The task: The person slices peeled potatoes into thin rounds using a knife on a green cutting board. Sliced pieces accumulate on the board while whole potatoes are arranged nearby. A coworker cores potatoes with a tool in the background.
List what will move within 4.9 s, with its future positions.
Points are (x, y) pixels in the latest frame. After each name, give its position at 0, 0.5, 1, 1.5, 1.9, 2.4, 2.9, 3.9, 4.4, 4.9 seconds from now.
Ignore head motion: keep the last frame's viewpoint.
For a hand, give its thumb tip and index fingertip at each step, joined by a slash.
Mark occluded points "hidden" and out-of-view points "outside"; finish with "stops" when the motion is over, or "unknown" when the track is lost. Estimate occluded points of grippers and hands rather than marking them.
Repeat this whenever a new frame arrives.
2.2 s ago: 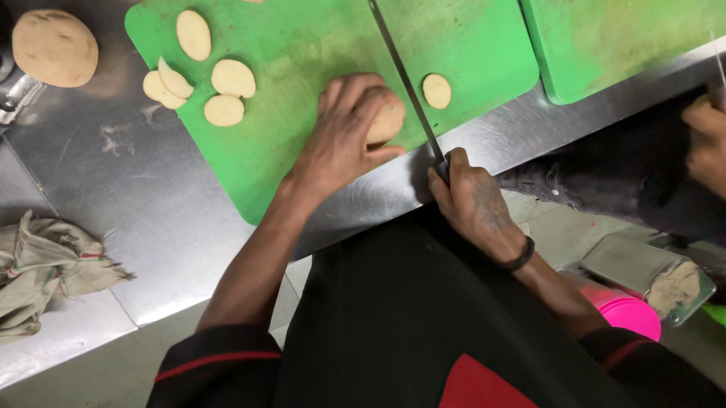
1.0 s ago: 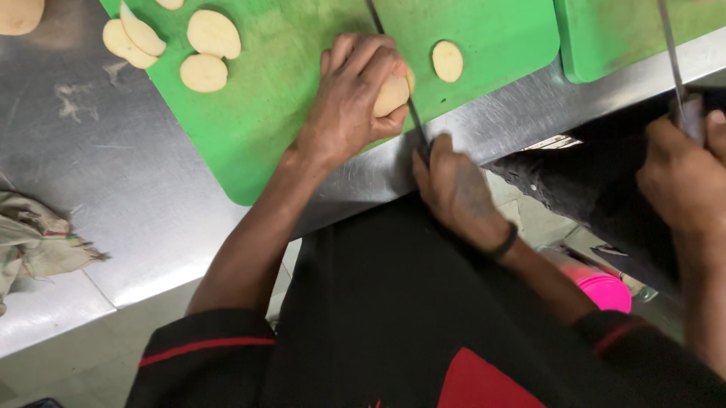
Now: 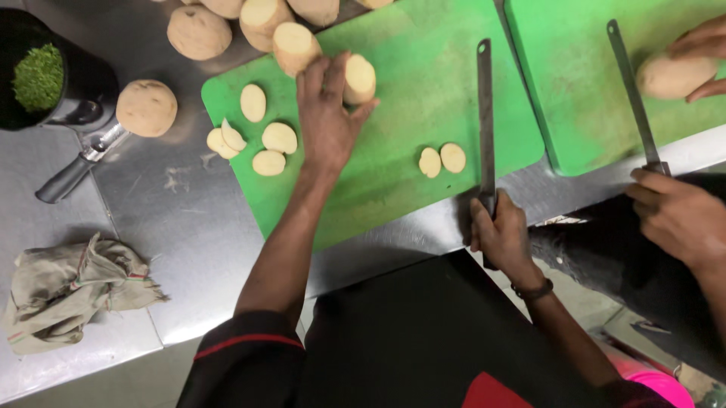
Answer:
long black-handled knife: (487, 153) (494, 140) (489, 157) (492, 153) (499, 159) (506, 157) (512, 148) (459, 168) (453, 165) (453, 170)
small oblong potato: (356, 79) (365, 48) (365, 48) (365, 48) (365, 48) (365, 48) (365, 48) (365, 48) hidden hidden
large knobbly potato: hidden hidden hidden outside outside (362, 126) (421, 161) (443, 168) (434, 168) (432, 170)
pair of small potato slices: (442, 160) (344, 142) (263, 128) (293, 136) stops
left hand: (377, 111)/(350, 58) (466, 197)/(463, 158) (274, 132)/(252, 107) (203, 49)/outside outside (341, 124)/(340, 97) (392, 172)/(379, 189) (436, 194)/(446, 141) (435, 191)/(441, 154) (431, 188)/(439, 154)
right hand: (471, 203)/(480, 214) (476, 205)/(480, 212) (474, 204)/(479, 215) (475, 205)/(477, 213) (480, 205)/(481, 213) (489, 205)/(490, 212) (494, 198)/(499, 208) (470, 226)/(490, 227) stops

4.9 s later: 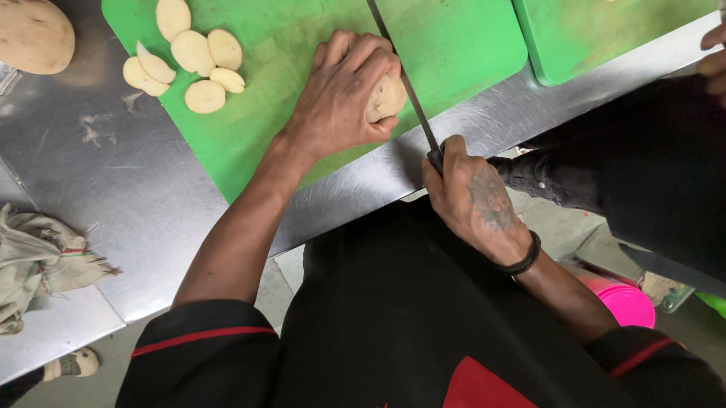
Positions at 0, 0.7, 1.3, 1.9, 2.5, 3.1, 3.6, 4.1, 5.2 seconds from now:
long black-handled knife: (411, 93) (411, 92) (412, 96) (401, 92) (411, 90) (393, 95) (392, 102) (392, 104) (393, 109)
large knobbly potato: (381, 95) (382, 92) (384, 91) (381, 84) (350, 106) (364, 96) stops
left hand: (384, 120)/(391, 73) (387, 116)/(394, 69) (385, 117)/(393, 69) (390, 103)/(384, 42) (360, 123)/(302, 80) (375, 121)/(372, 69) (373, 116)/(371, 75) stops
right hand: (426, 165)/(451, 165) (418, 151)/(441, 153) (414, 145)/(438, 146) (416, 161)/(435, 161) (421, 163)/(444, 163) (411, 167)/(435, 168) (410, 172)/(434, 171) (409, 173)/(432, 170) (397, 157)/(418, 157)

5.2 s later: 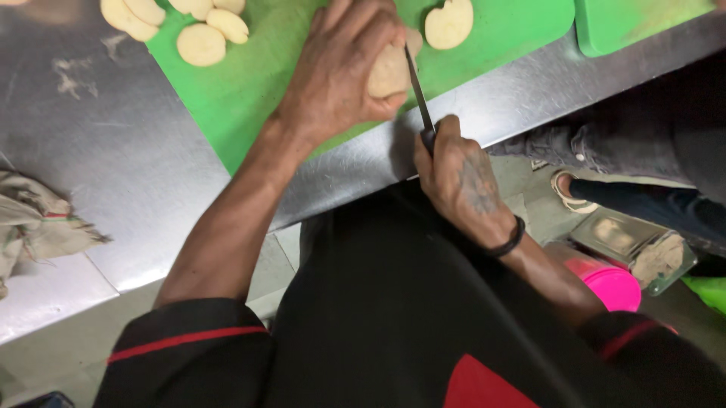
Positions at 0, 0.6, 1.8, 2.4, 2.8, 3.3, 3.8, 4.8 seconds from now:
long black-handled knife: (415, 82) (400, 71) (449, 54) (499, 48) (492, 56) (491, 57) (505, 46) (422, 69)
large knobbly potato: (388, 66) (379, 65) outside outside stops
round potato: outside outside outside outside outside outside (353, 79) (383, 69)
pair of large potato slices: (449, 23) (449, 23) (449, 23) (367, 62) (260, 64) (109, 67) stops
cluster of potato end slices: (133, 14) (133, 14) (133, 14) (133, 14) (78, 4) (83, 12) stops
left hand: (390, 86)/(392, 41) (389, 86)/(391, 28) outside (374, 79)/(379, 46) (174, 66)/(154, 24) outside (375, 117)/(356, 43) (401, 105)/(400, 42)
right hand: (417, 135)/(439, 136) (411, 152)/(432, 151) (438, 145)/(452, 145) (455, 132)/(462, 142) (453, 133)/(460, 146) (453, 132)/(459, 146) (462, 134)/(469, 138) (434, 156)/(457, 155)

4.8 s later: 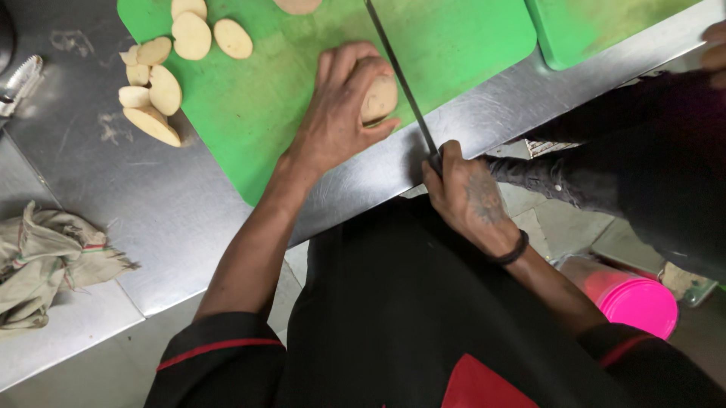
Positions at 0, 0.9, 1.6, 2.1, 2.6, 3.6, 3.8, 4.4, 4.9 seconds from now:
long black-handled knife: (408, 93) (401, 100) (399, 102) (403, 98) (402, 103) (386, 104) (392, 102) (457, 83) (469, 53)
round potato: (375, 96) (375, 96) (371, 98) (369, 88) (373, 96) (364, 98) (346, 112) (348, 93) outside
left hand: (392, 125)/(385, 71) (383, 112)/(381, 79) (379, 124)/(377, 62) (373, 123)/(352, 63) (382, 118)/(379, 74) (373, 124)/(362, 66) (366, 140)/(336, 91) (359, 116)/(339, 60) (360, 12)/outside
right hand: (426, 166)/(446, 164) (410, 153)/(431, 157) (412, 174)/(428, 174) (417, 167)/(438, 166) (420, 170)/(441, 170) (404, 174)/(423, 176) (409, 176)/(420, 179) (444, 139)/(449, 148) (447, 121)/(448, 130)

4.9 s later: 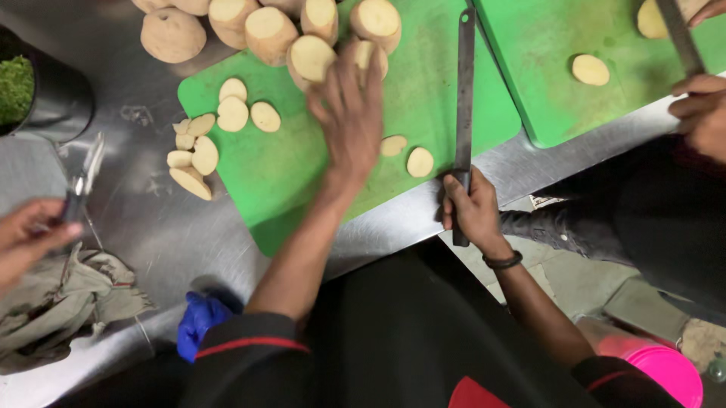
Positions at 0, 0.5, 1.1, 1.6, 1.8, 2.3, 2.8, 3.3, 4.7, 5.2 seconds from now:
long black-handled knife: (464, 125) (472, 127) (479, 130) (480, 134) (479, 129) (479, 133) (487, 129) (482, 136) (476, 134) (429, 163)
large oval potato: hidden hidden outside outside outside outside (91, 45) (144, 94) (395, 127) (384, 148)
pair of small potato slices: (408, 155) (316, 149) hidden hidden hidden hidden hidden hidden (245, 104) (245, 104)
left hand: (376, 96)/(376, 55) (337, 151)/(325, 129) (348, 54)/(347, 10) (344, 95)/(351, 41) (354, 53)/(353, 17) (363, 64)/(373, 41) (401, 88)/(409, 54) (355, 36)/outside (385, 158)/(403, 108) (385, 177)/(375, 120)
right hand: (449, 178)/(450, 185) (455, 181)/(457, 188) (458, 183)/(459, 192) (460, 182)/(459, 191) (460, 180)/(459, 189) (460, 179)/(459, 190) (464, 176)/(462, 182) (462, 180)/(462, 187) (460, 184)/(461, 193) (439, 217)/(455, 221)

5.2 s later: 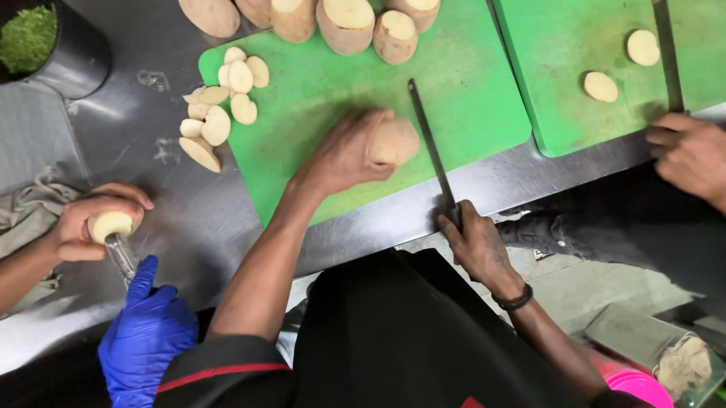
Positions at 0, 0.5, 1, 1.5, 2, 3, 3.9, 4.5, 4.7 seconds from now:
long black-handled knife: (437, 161) (432, 167) (433, 161) (424, 159) (415, 149) (411, 155) (414, 162) (428, 166) (427, 162)
large oval potato: (391, 141) (371, 133) (389, 142) (386, 144) (385, 144) (386, 143) (391, 141) (376, 140) (369, 141)
left hand: (391, 171)/(387, 109) (382, 158)/(376, 101) (387, 173)/(393, 110) (384, 175)/(386, 114) (391, 169)/(393, 125) (391, 159)/(388, 126) (393, 156)/(390, 124) (377, 147)/(354, 104) (369, 151)/(332, 122)
right hand: (441, 218)/(456, 224) (439, 222)/(449, 226) (441, 211)/(455, 216) (433, 211)/(452, 212) (429, 210)/(447, 212) (417, 205)/(436, 205) (415, 198)/(431, 201) (428, 207)/(432, 215) (428, 204)/(437, 212)

